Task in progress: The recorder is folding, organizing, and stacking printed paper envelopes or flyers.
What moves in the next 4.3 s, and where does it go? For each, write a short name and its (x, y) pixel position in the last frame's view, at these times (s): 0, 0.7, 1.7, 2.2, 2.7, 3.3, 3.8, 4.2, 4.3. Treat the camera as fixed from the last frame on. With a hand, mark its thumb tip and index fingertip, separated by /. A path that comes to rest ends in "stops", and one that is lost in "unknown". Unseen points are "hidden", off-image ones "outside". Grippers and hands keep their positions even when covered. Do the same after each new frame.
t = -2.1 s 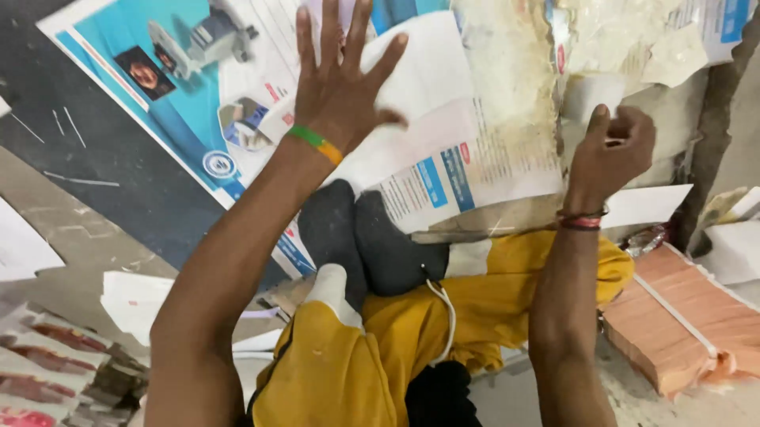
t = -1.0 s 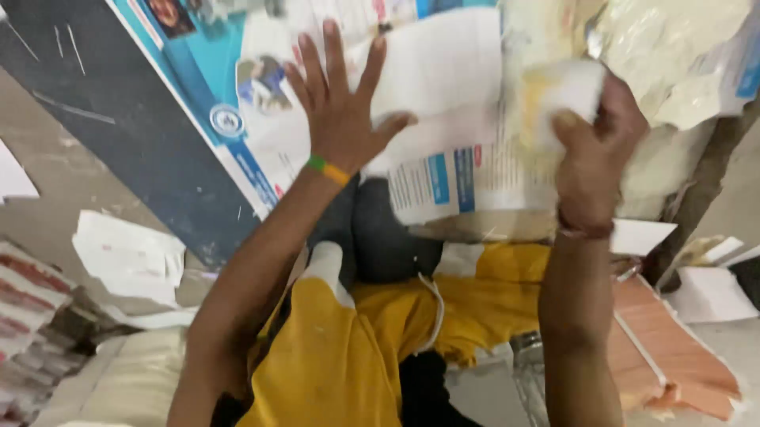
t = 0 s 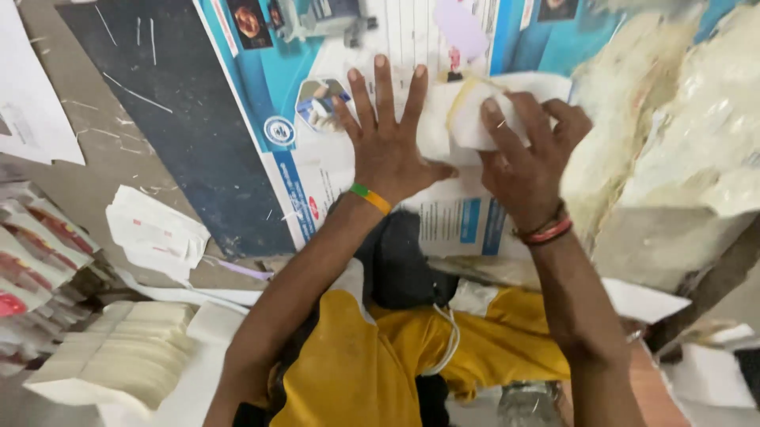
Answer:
white glue sponge: (480, 114) (493, 96) (592, 120) (591, 123) (576, 87) (690, 182) (682, 202) stops
stack of white envelope blanks: (463, 136) (463, 136) (463, 136) (463, 136) (463, 136) (463, 136) (473, 173) (439, 179) (414, 188)
left hand: (455, 174)/(417, 69) (452, 170)/(413, 62) (450, 166)/(410, 58) (449, 162)/(408, 51) (450, 171)/(408, 65) (449, 176)/(406, 64) (425, 129)/(423, 99) (403, 133)/(397, 109) (409, 163)/(415, 136)
right hand: (489, 137)/(487, 109) (498, 119)/(500, 84) (519, 122)/(561, 80) (598, 136)/(589, 105) (552, 102)/(611, 63) (665, 183)/(749, 180) (393, 208)/(409, 192) (386, 207)/(406, 192) (395, 193)/(410, 180)

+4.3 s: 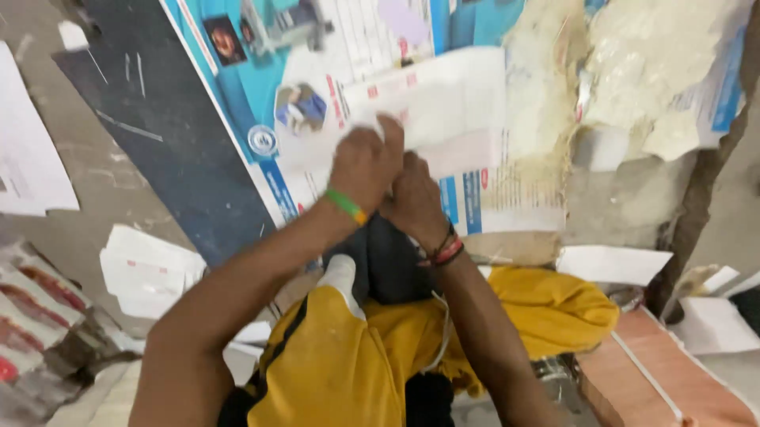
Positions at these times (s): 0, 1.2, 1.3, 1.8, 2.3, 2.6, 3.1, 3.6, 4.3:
stack of white envelope blanks: (386, 148) (260, 154) (209, 152) (186, 139) stops
stack of white envelope blanks: (430, 104) (430, 104) (430, 104) (437, 107) (429, 99) (440, 102) (478, 137) (471, 143) (433, 129)
left hand: (380, 146)/(381, 119) (220, 184)/(215, 183) (170, 179)/(163, 165) (403, 162)/(429, 139) (418, 152)/(434, 127) (427, 143)/(447, 113) (404, 190)/(402, 156) (401, 194)/(402, 146) (357, 142)/(388, 131)
right hand: (373, 176)/(384, 162) (313, 181)/(322, 170) (363, 173)/(368, 174) (487, 182)/(492, 165) (477, 165)/(476, 165) (463, 158)/(469, 145) (489, 180)/(499, 169) (501, 191)/(520, 167) (466, 189)/(462, 198)

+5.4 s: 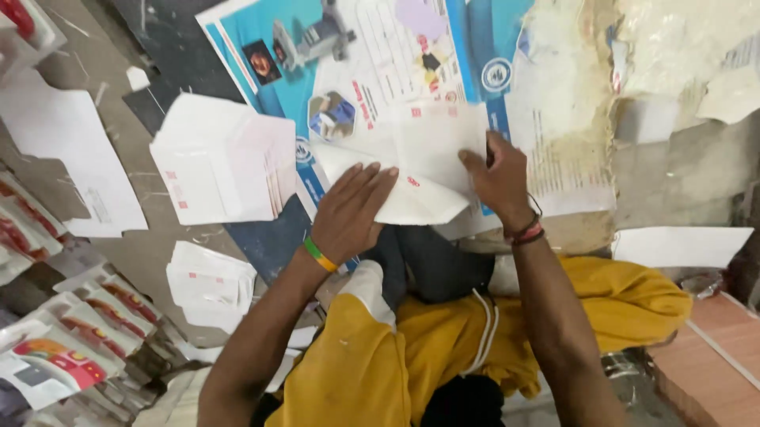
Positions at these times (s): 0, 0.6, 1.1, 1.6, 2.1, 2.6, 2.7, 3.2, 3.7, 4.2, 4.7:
stack of white envelope blanks: (410, 164) (402, 171) (395, 171) (395, 170) (399, 162) (395, 166) (399, 160) (391, 168) (386, 170) stops
left hand: (384, 203)/(393, 167) (377, 201)/(391, 179) (374, 194)/(381, 167) (373, 188)/(378, 164) (379, 185)/(377, 163) (377, 185)/(374, 164) (379, 188)/(375, 166) (374, 191)/(366, 169) (368, 194)/(359, 175) (376, 202)/(362, 181) (375, 197)/(358, 181)
right hand: (464, 151)/(477, 134) (458, 148)/(466, 130) (447, 173)/(460, 146) (451, 159)/(459, 130) (443, 161)/(452, 135) (443, 163)/(454, 139) (439, 164)/(449, 136) (430, 162)/(442, 137) (426, 160)/(432, 135) (418, 171)/(428, 145) (418, 166)/(432, 136)

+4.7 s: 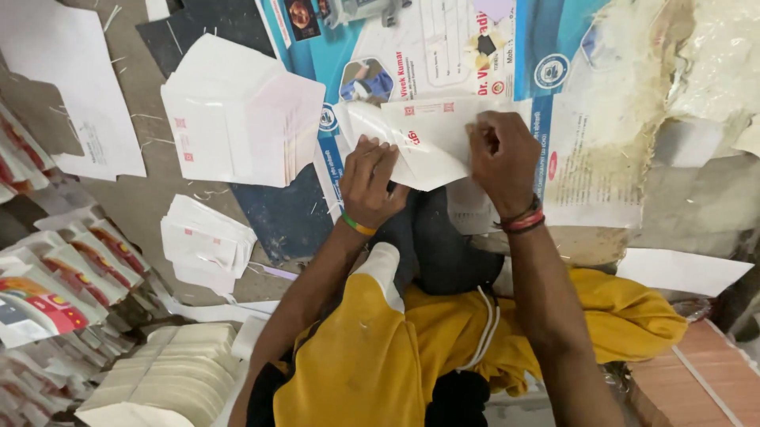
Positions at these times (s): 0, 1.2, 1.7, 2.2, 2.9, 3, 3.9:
stack of white envelope blanks: (422, 141) (421, 127) (415, 130) (411, 138) (418, 132) (419, 133) (411, 123)
left hand: (408, 167)/(395, 147) (384, 154)/(391, 120) (378, 155)/(383, 126) (370, 156)/(379, 131) (375, 160)/(378, 136) (374, 155)/(376, 130) (370, 161)/(378, 134)
right hand: (457, 140)/(480, 111) (462, 139)/(480, 110) (452, 135)/(468, 108) (451, 133)/(465, 107) (447, 145)/(454, 123) (444, 175)/(447, 164) (451, 133)/(464, 106)

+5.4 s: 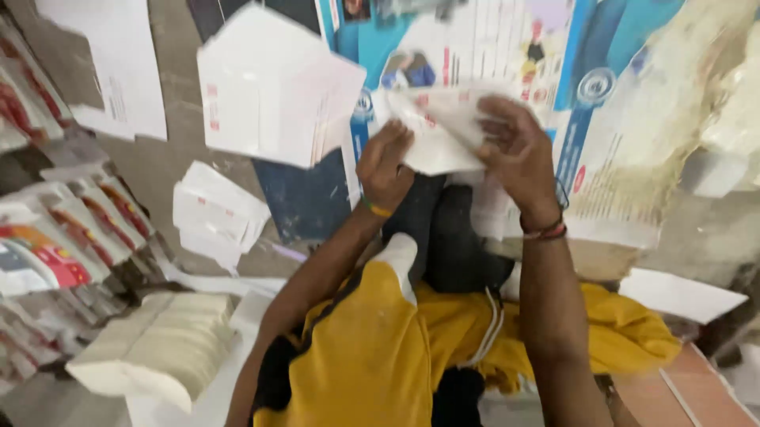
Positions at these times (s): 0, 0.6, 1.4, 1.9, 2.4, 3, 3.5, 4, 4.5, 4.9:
stack of white envelope blanks: (445, 128) (435, 144) (442, 144) (445, 127) (445, 151) (440, 131) (444, 137) (440, 138) (442, 132) (450, 135)
left hand: (396, 171)/(403, 147) (400, 168)/(402, 144) (404, 181)/(415, 150) (399, 170)/(403, 151) (401, 167)/(399, 144) (397, 158)/(397, 133) (397, 157)/(407, 127) (398, 142)/(409, 125) (405, 159)/(399, 147) (433, 150)/(423, 135)
right hand: (461, 139)/(484, 109) (468, 141)/(488, 120) (452, 156)/(457, 152) (482, 150)/(484, 137) (473, 149)/(480, 120) (460, 173)/(462, 153) (461, 149)/(463, 147) (473, 137)/(471, 133) (464, 138)/(485, 112) (476, 168)/(485, 157)

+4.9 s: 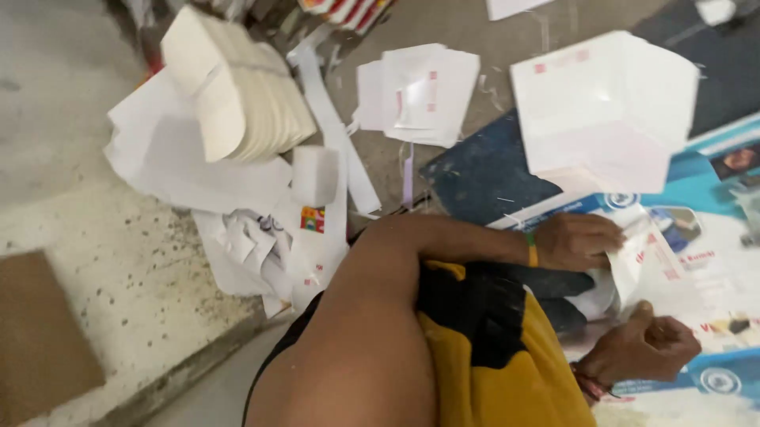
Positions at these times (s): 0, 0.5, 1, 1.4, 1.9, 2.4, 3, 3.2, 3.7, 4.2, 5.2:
stack of white envelope blanks: (644, 267) (613, 235) (640, 265) (630, 250) (624, 258) (635, 254) (632, 257) (643, 257) (661, 268) (657, 302) (626, 298)
left hand: (610, 261)/(619, 245) (574, 229)/(577, 214) (587, 258)/(592, 241) (597, 228)/(604, 213) (574, 252)/(595, 236) (565, 262)/(583, 241) (588, 256)/(604, 237) (592, 262)/(601, 228) (610, 309)/(663, 287) (656, 282)/(729, 244) (603, 294)/(697, 254)
right hand: (641, 309)/(656, 309) (629, 258)/(643, 257) (637, 303)/(691, 293) (634, 270)/(671, 264) (624, 280)/(677, 275) (647, 274)/(708, 259) (643, 280)/(683, 272) (652, 286)/(712, 269) (652, 291)/(659, 287) (637, 382)/(627, 387) (664, 314)/(666, 310)

